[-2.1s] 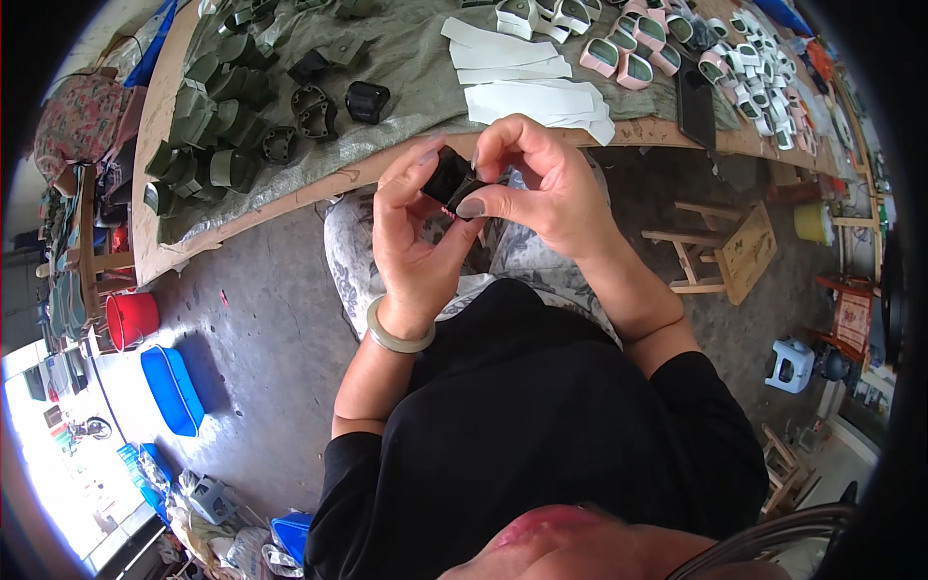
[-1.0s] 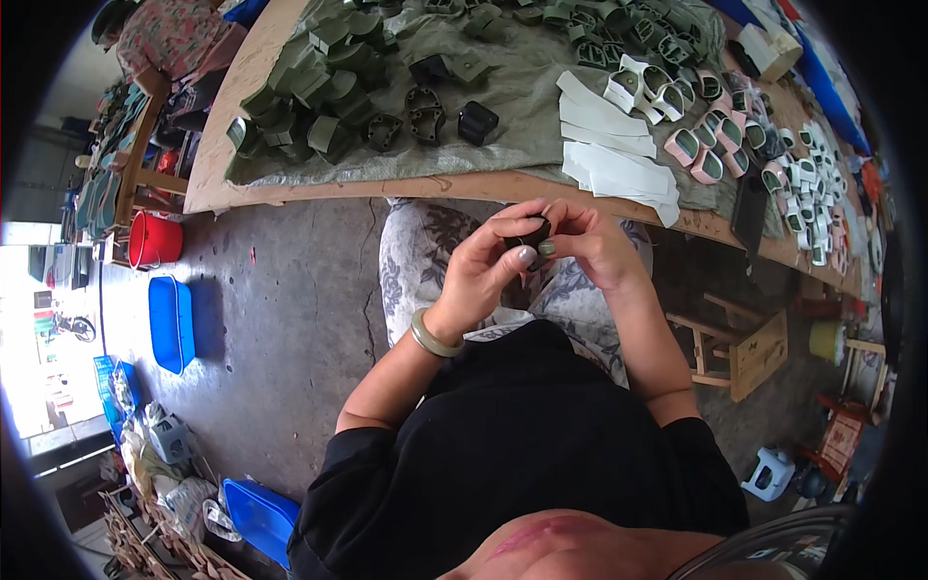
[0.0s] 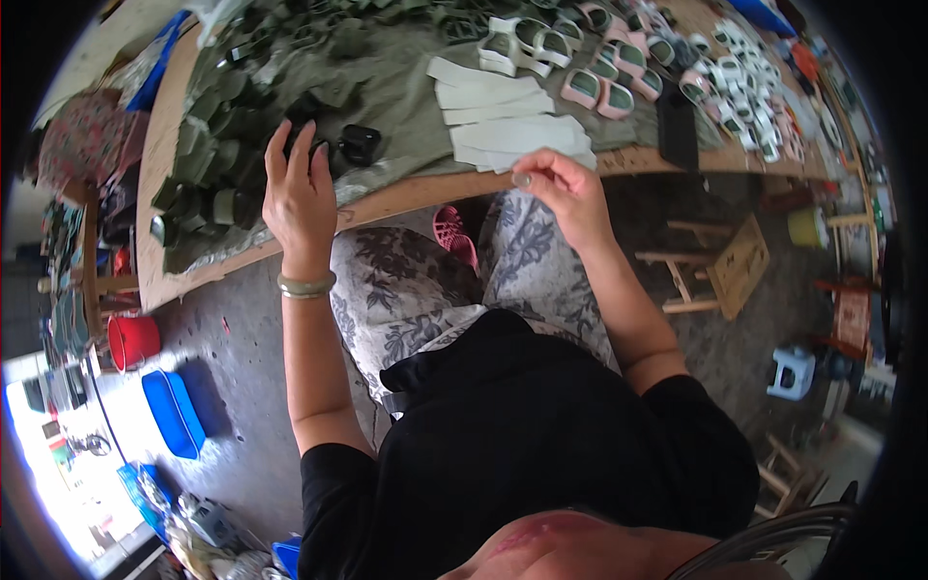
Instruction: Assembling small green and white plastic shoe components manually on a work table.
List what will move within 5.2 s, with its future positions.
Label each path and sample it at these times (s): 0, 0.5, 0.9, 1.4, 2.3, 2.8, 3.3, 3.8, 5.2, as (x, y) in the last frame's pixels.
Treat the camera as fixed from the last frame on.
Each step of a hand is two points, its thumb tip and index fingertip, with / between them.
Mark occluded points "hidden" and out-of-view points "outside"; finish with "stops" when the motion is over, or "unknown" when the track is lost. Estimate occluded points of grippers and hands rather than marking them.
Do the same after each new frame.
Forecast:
black-wrapped shoe heel: (306, 170) (275, 144) stops
white covering strip: (519, 138) (519, 138) (501, 135) (497, 123) (502, 124) (495, 126) (500, 128) (497, 134) (495, 135)
left hand: (320, 153)/(314, 129) (479, 162)/(482, 139) (484, 158)/(482, 135) (479, 138)/(476, 123) (482, 134)/(479, 119) (476, 138)/(471, 123) (474, 139)/(471, 126) (474, 153)/(472, 130) (481, 163)/(478, 139)
right hand: (522, 179)/(516, 173) (535, 149)/(536, 128) (528, 152)/(531, 141) (523, 134)/(525, 125) (523, 133)/(526, 123) (521, 139)/(525, 129) (523, 140)/(527, 131) (523, 154)/(526, 137) (522, 143)/(527, 128)

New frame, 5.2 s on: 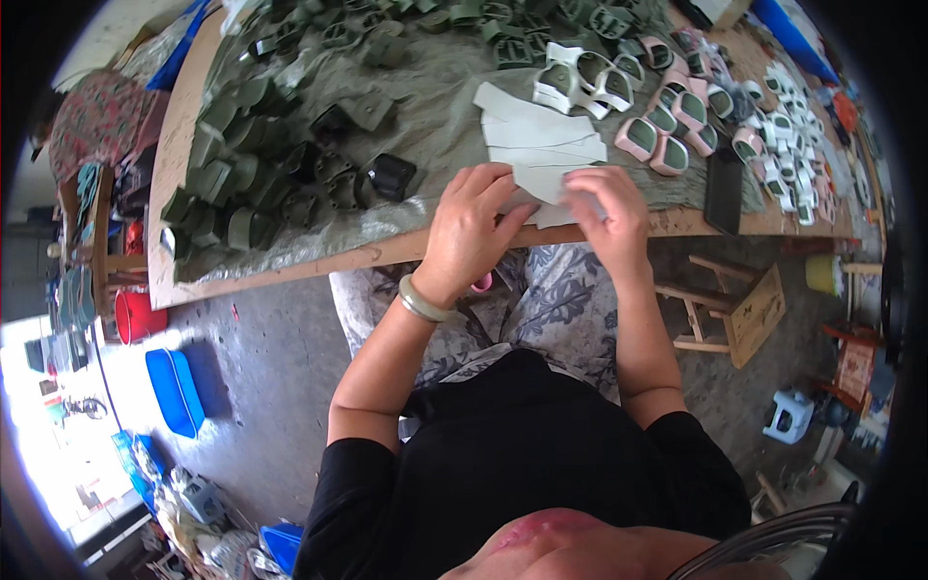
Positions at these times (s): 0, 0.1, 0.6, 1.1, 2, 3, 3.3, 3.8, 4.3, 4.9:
white covering strip: (545, 183) (554, 184) (645, 189) (662, 174) (572, 210) (569, 215) (585, 222) (586, 215) (572, 214) (561, 217)
green plastic shoe heel: (370, 113) (370, 113) (370, 113) (368, 99) (489, 215) (487, 221) (501, 221) (503, 228) (534, 247) (527, 245)
left hand: (526, 210)/(526, 184) (522, 212)/(525, 185) (484, 180)/(488, 146) (375, 101)/(349, 81) (449, 200)/(502, 187) (457, 214)/(494, 194) (522, 229)/(509, 192) (530, 250)/(471, 190) (548, 277)/(518, 212) (540, 288)/(524, 198)
right hand: (571, 194)/(580, 179) (561, 207)/(571, 187) (655, 193)/(652, 181) (633, 191)/(679, 168) (527, 218)/(523, 199) (527, 216)/(519, 195) (540, 220)/(535, 203) (550, 229)/(541, 212) (580, 212)/(562, 206) (563, 222)/(538, 203)

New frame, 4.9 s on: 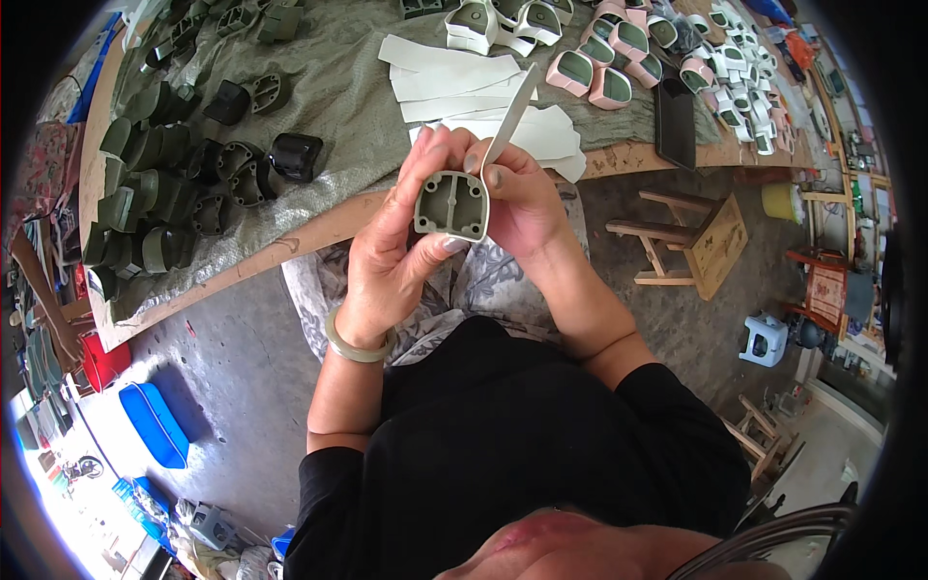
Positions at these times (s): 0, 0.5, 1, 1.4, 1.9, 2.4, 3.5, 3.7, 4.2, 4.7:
white covering strip: (487, 167) (464, 188) (478, 211) (455, 202) (457, 214) (468, 229) (443, 230) (411, 185) (413, 210) (396, 198)
green plastic shoe heel: (451, 206) (418, 206) (447, 235) (423, 222) (421, 228) (424, 223) (426, 219) (412, 200) (417, 216) (401, 201)
left hand: (474, 253)/(440, 152) (473, 245)/(390, 172) (477, 270)/(436, 199) (461, 268)/(380, 141) (473, 238)/(421, 197) (481, 247)/(420, 204) (451, 253)/(447, 198) (452, 236)/(398, 149) (445, 237)/(404, 187) (433, 234)/(392, 170)
right hand: (490, 172)/(458, 155) (472, 199)/(466, 176) (480, 179)/(460, 179) (460, 202)/(443, 182) (469, 201)/(461, 192) (497, 228)/(496, 212) (450, 228)/(448, 216) (438, 230)/(437, 205) (430, 246)/(445, 193) (416, 219)/(428, 185)

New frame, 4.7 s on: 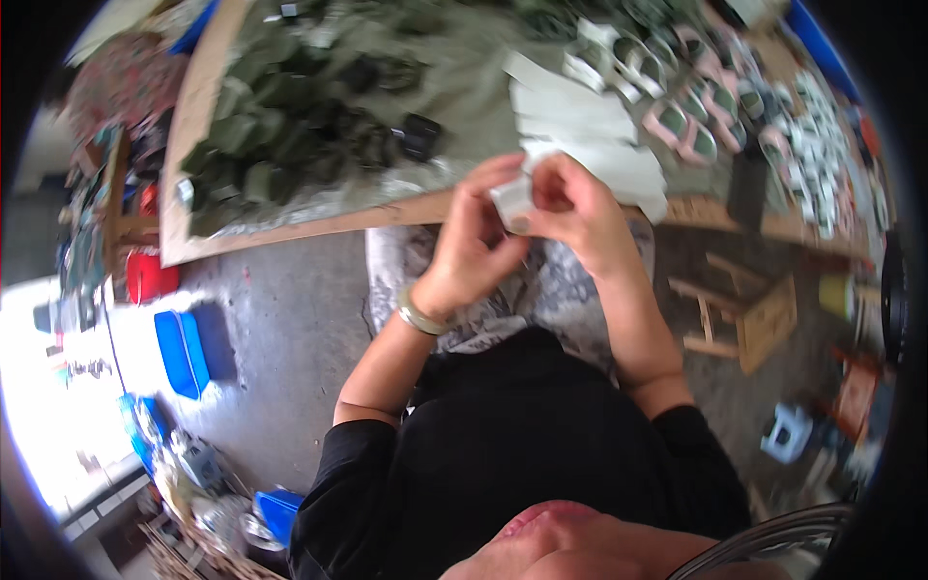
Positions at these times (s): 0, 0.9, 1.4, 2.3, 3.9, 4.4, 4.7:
white covering strip: (510, 197) (538, 142) (541, 112) (538, 121) (532, 146) (501, 147) (490, 154)
green plastic shoe heel: (513, 202) (539, 144) (542, 114) (540, 122) (529, 147) (502, 147) (492, 154)
left hand: (532, 238)/(515, 173) (521, 155)/(528, 135) (523, 130)/(531, 112) (523, 141)/(531, 120) (522, 173)/(522, 134) (521, 176)/(499, 120) (510, 182)/(486, 135)
right hand: (522, 220)/(539, 195) (537, 155)/(539, 147) (543, 130)/(542, 122) (540, 140)/(539, 135) (530, 174)/(536, 168) (528, 175)/(533, 168) (527, 184)/(535, 160)

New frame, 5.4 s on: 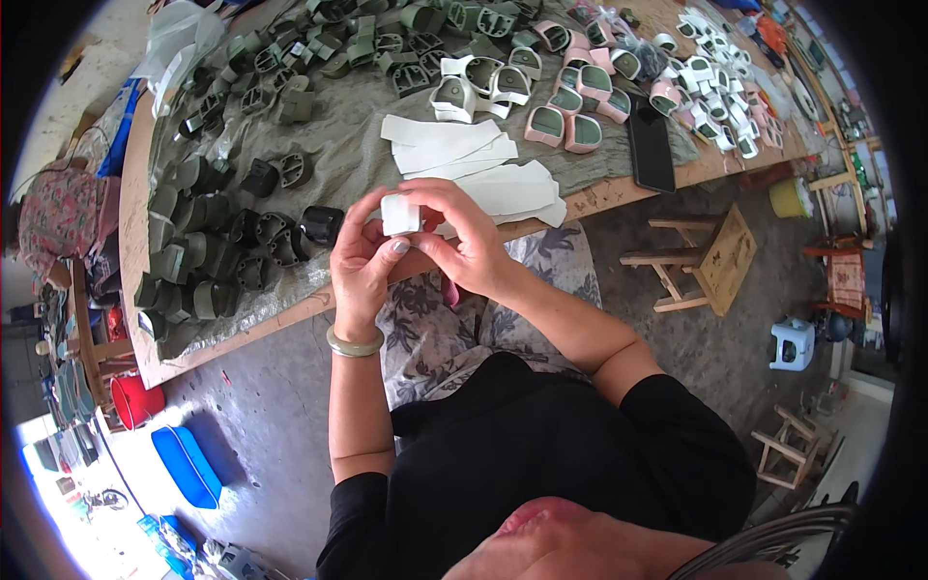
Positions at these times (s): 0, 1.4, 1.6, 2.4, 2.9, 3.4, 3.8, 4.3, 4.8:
white covering strip: (400, 215) (540, 63) stops
green plastic shoe heel: (400, 215) (549, 59) stops
white covering strip: (496, 187) (496, 187) (496, 187) (482, 193) (502, 141) (612, 185) (575, 222) (540, 208) (520, 218)
green plastic shoe heel: (294, 168) (294, 168) (294, 168) (294, 168) (294, 168) (297, 166) (299, 163) (399, 222) (436, 240)
left hand: (405, 243)/(381, 193) (405, 233)/(401, 202) (411, 231)/(404, 202) (416, 230)/(414, 206) (416, 230)/(417, 212) (278, 175)/(284, 141) (306, 180)/(290, 144) (366, 237)/(408, 188) (389, 224)/(447, 205)
right hand: (416, 239)/(407, 202) (547, 155)/(549, 129) (534, 177)/(531, 160) (516, 208)/(500, 186) (537, 156)/(525, 145) (568, 188)/(576, 158) (533, 216)/(532, 201) (498, 221)/(486, 203) (481, 232)/(470, 213)

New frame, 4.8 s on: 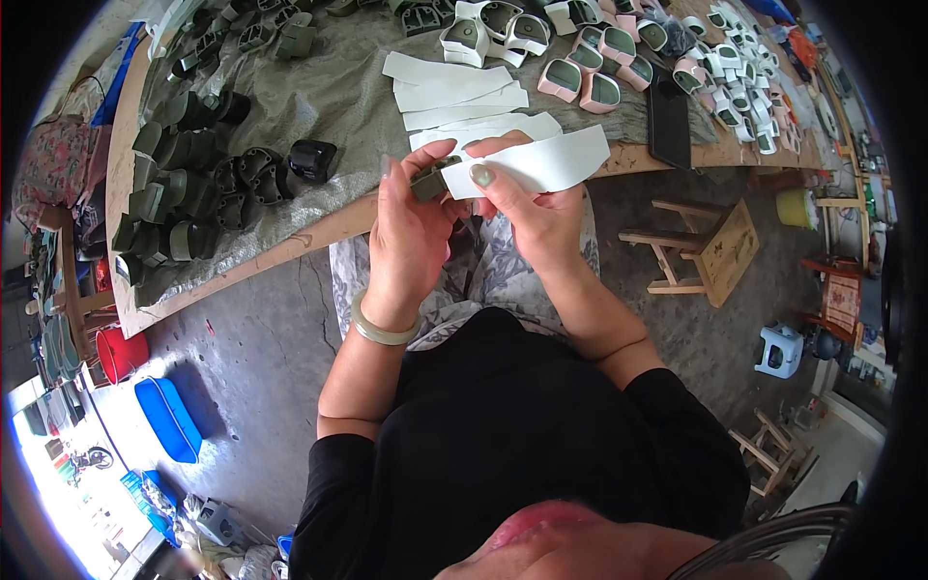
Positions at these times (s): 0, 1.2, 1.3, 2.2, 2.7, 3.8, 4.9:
white covering strip: (528, 165) (529, 166) (524, 164) (520, 162) (511, 169) (509, 193) (499, 209)
green plastic shoe heel: (432, 181) (434, 177) (436, 176) (486, 208) (474, 198) (478, 214) (455, 223)
left hand: (381, 160)/(448, 146) (457, 179)/(444, 145) (460, 187)/(442, 144) (507, 242)/(464, 175) (494, 243)/(455, 145) (501, 268)/(476, 168) (495, 231)/(455, 200)
right hand: (483, 175)/(472, 154) (476, 179)/(470, 151) (473, 183)/(470, 149) (529, 154)/(504, 154) (520, 170)/(497, 163) (515, 185)/(498, 177) (536, 157)/(526, 133)

